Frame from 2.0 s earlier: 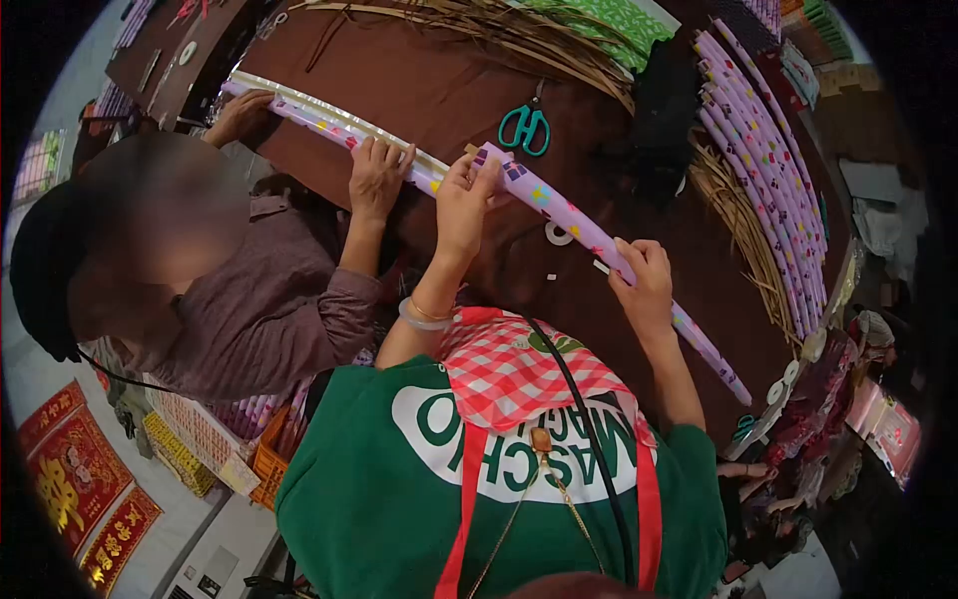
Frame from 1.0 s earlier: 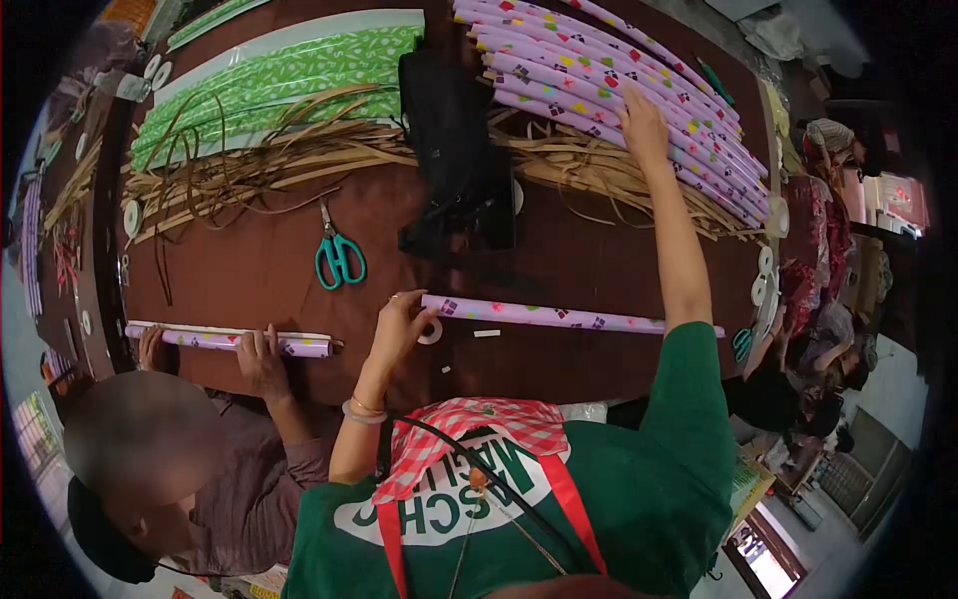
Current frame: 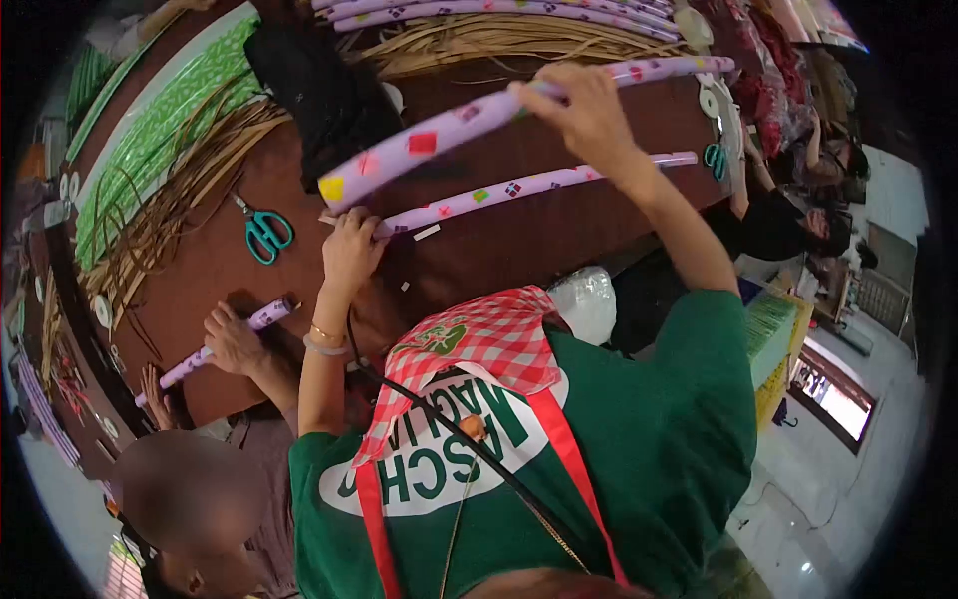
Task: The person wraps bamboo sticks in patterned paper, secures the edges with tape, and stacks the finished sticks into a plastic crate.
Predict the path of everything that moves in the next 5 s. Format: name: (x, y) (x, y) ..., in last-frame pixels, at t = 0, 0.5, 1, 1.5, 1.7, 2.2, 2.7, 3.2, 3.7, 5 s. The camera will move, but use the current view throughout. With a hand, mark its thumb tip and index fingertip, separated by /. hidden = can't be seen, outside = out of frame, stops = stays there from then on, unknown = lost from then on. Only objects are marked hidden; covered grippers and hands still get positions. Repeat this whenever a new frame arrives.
purple patterned paper-wrapped stick: (516, 102) (515, 165) (510, 166) stops
white tape roll: (358, 260) (358, 260) (358, 260) (358, 260) (351, 270) (411, 282) (209, 359) (173, 321) (233, 300) (233, 300)
left hand: (385, 237)/(376, 220) (357, 247)/(354, 212) (326, 236)/(330, 219) (325, 236)/(328, 215) (319, 236)/(323, 218) (343, 257)/(352, 234) (202, 432)/(176, 412) (240, 410)/(226, 389) (244, 341)/(249, 305) (381, 223)/(382, 215)
right hand: (554, 104)/(513, 91) (504, 175)/(476, 169) (487, 181)/(466, 171) (366, 269)/(355, 258) (374, 274)/(365, 270) (440, 282)/(418, 280) (201, 374)/(212, 372) (189, 325)/(180, 327) (302, 256)/(285, 257) outside

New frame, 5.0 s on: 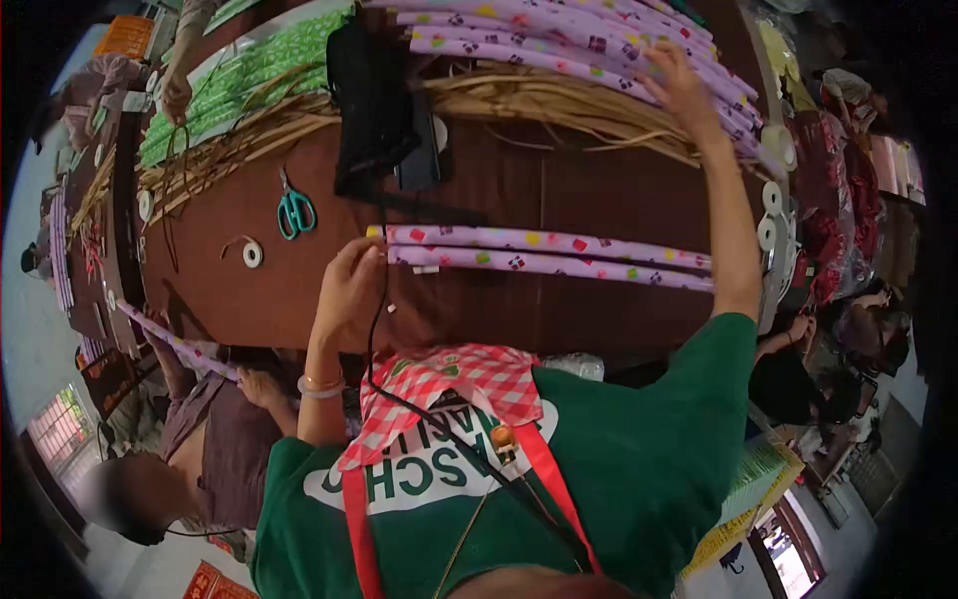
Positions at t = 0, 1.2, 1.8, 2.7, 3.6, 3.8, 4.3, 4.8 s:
purple patterned paper-wrapped stick: (621, 63) (499, 145) (294, 259) (230, 294) (209, 294) (208, 297) (190, 312) (176, 332)
left hand: (374, 250)/(382, 242) (248, 321)/(223, 319) (208, 329)/(205, 328) (185, 287)/(187, 274) (195, 301)/(195, 282) (194, 304)/(194, 286) (184, 305)/(185, 289) (209, 350)/(197, 343)
right hand: (641, 77)/(644, 54) (586, 249)/(587, 246) (333, 291)/(341, 276) (250, 330)/(251, 316) (224, 320)/(228, 312) (224, 322)/(226, 314) (226, 368)/(222, 335) (227, 371)/(222, 345)

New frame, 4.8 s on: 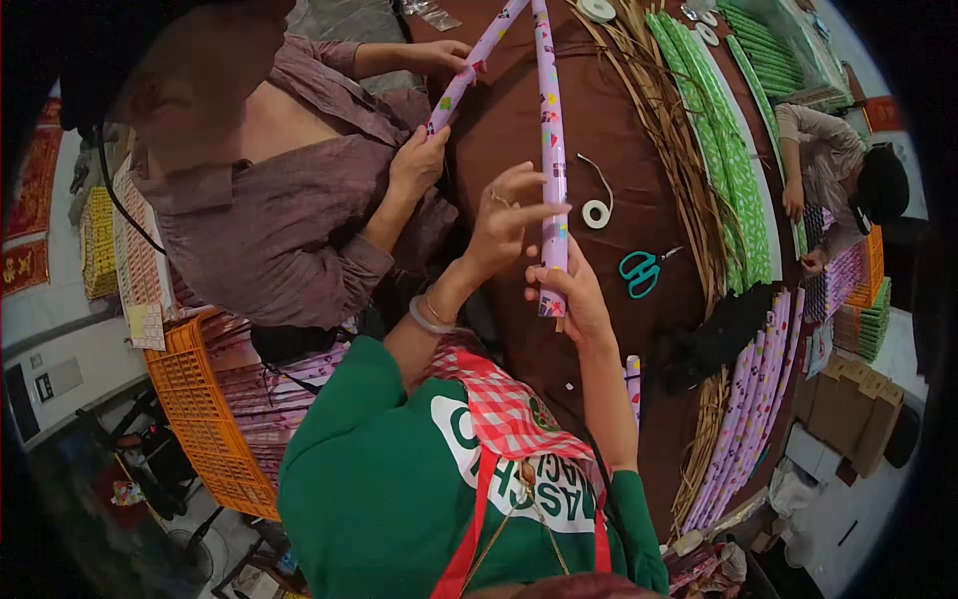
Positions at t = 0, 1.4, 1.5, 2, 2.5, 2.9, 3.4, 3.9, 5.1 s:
purple patterned paper-wrapped stick: (551, 135) (539, 158) (538, 156) (543, 160) (552, 161) (597, 209) (632, 358) (670, 465) (636, 459)
left hand: (543, 217)/(558, 199) (504, 102)/(480, 64) (511, 89)/(482, 53) (501, 67)/(476, 50) (511, 185)/(519, 175) (549, 271)/(565, 264) (647, 380)/(651, 392) (582, 425)/(578, 406) (617, 383)/(638, 347)
right hand: (537, 274)/(543, 231) (512, 301)/(520, 262) (513, 300)/(520, 261) (522, 301)/(530, 262) (531, 303)/(536, 262) (573, 373)/(591, 318) (594, 486)/(630, 466) (631, 521)/(645, 520) (635, 501)/(644, 494)

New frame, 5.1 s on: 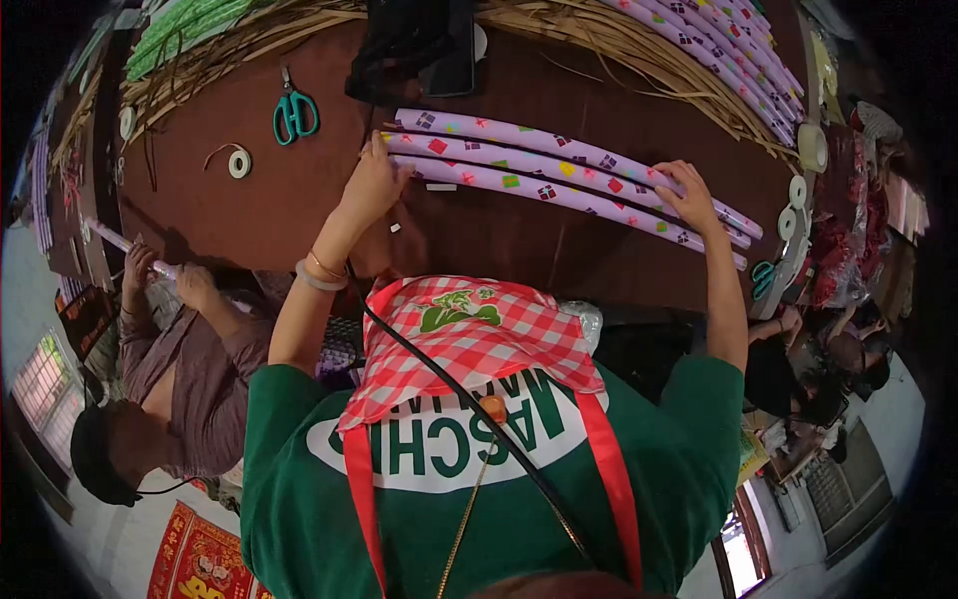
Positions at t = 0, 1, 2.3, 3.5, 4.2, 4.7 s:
purple patterned paper-wrapped stick: hidden hidden outside (387, 176) (345, 224) (350, 224)
left hand: (410, 167)/(373, 129) (407, 173)/(380, 132) (378, 177)/(354, 144) (272, 220)/(314, 197) (252, 257)/(262, 231) (235, 249)/(245, 226)
right hand: (658, 190)/(660, 169) (638, 197)/(643, 174) outside (383, 213)/(338, 184) (383, 247)/(347, 213) (393, 249)/(373, 212)

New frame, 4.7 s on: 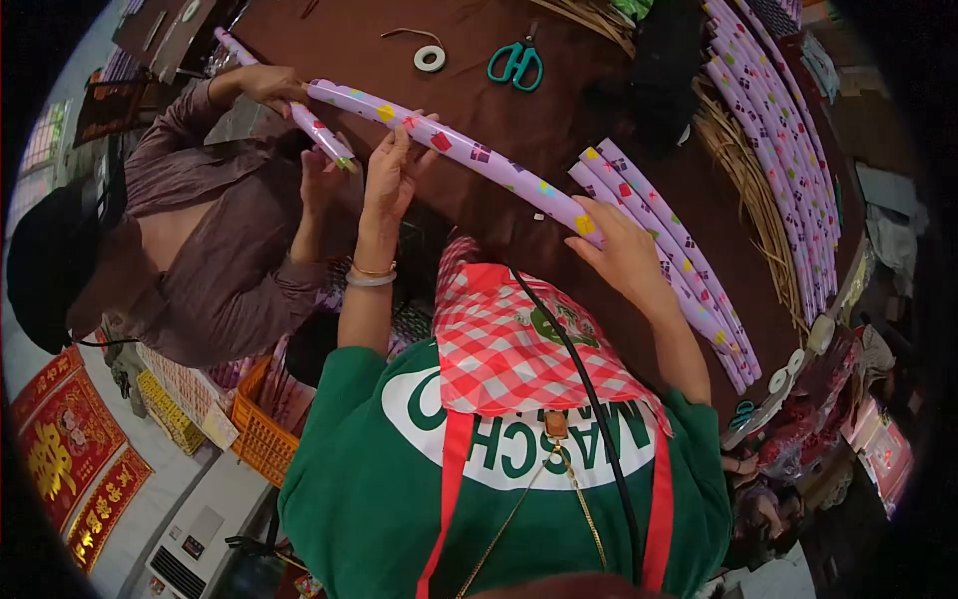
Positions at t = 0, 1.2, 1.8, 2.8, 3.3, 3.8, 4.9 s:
purple patterned paper-wrapped stick: (674, 285) (674, 285) (674, 285) (674, 285) (647, 273) (649, 278) (473, 332)
purple patterned paper-wrapped stick: (678, 262) (678, 262) (678, 262) (678, 262) (656, 262) (659, 268) (484, 323)
purple patterned paper-wrapped stick: (692, 250) (692, 250) (692, 250) (692, 250) (666, 251) (672, 257) (508, 305)
purple patterned paper-wrapped stick: (539, 192) (659, 257) (675, 301) (669, 305) (640, 288) (637, 286) (459, 342)
left hand: (396, 125)/(416, 114) (515, 255)/(516, 256) (604, 226)/(627, 207) (598, 263)/(605, 242) (663, 277)/(655, 286) (662, 277)/(657, 289) (522, 397)/(544, 427)
right hand: (574, 240)/(581, 200) (691, 348)/(708, 332) (685, 345)/(700, 333) (690, 349)/(736, 302) (697, 320)/(711, 291) (700, 342)/(696, 315) (546, 445)/(541, 423)

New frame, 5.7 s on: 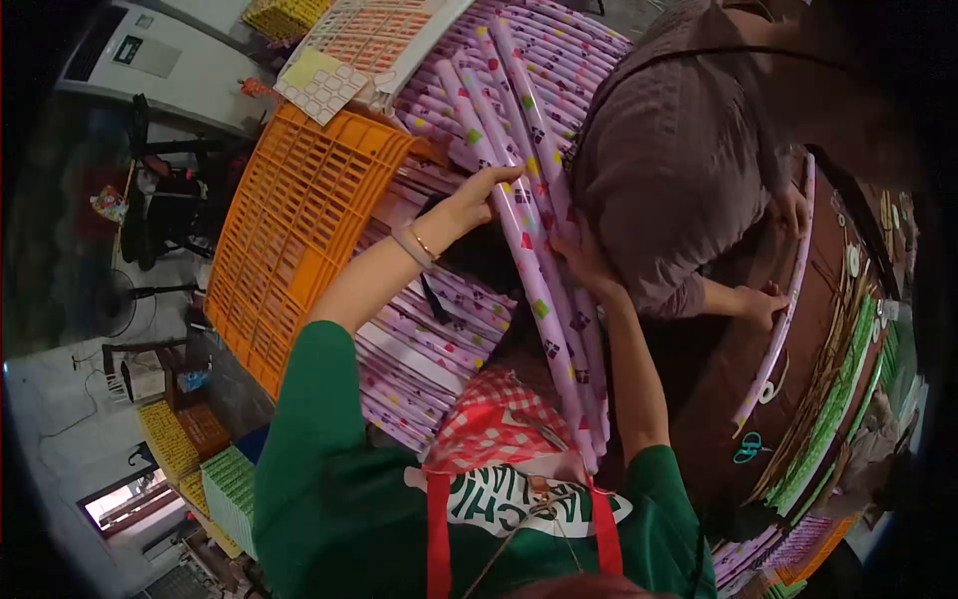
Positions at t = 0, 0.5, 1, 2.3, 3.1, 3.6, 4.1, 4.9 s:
purple patterned paper-wrapped stick: (521, 247) (482, 140) (474, 146) (486, 144) (486, 144) (486, 144) hidden hidden
left hand: (520, 168)/(528, 170) (466, 92)/(469, 96) (411, 97)/(407, 92) (462, 86)/(452, 79) (452, 104)/(458, 85) (518, 181)/(520, 151) (710, 373)/(726, 350) (662, 501)/(672, 507)
right hand: (551, 239)/(568, 205) (498, 130)/(507, 110) (465, 110)/(479, 81) (538, 218)/(560, 209) (571, 176)/(564, 169) (569, 321)/(562, 319) (613, 469)/(612, 465) (740, 523)/(728, 540)

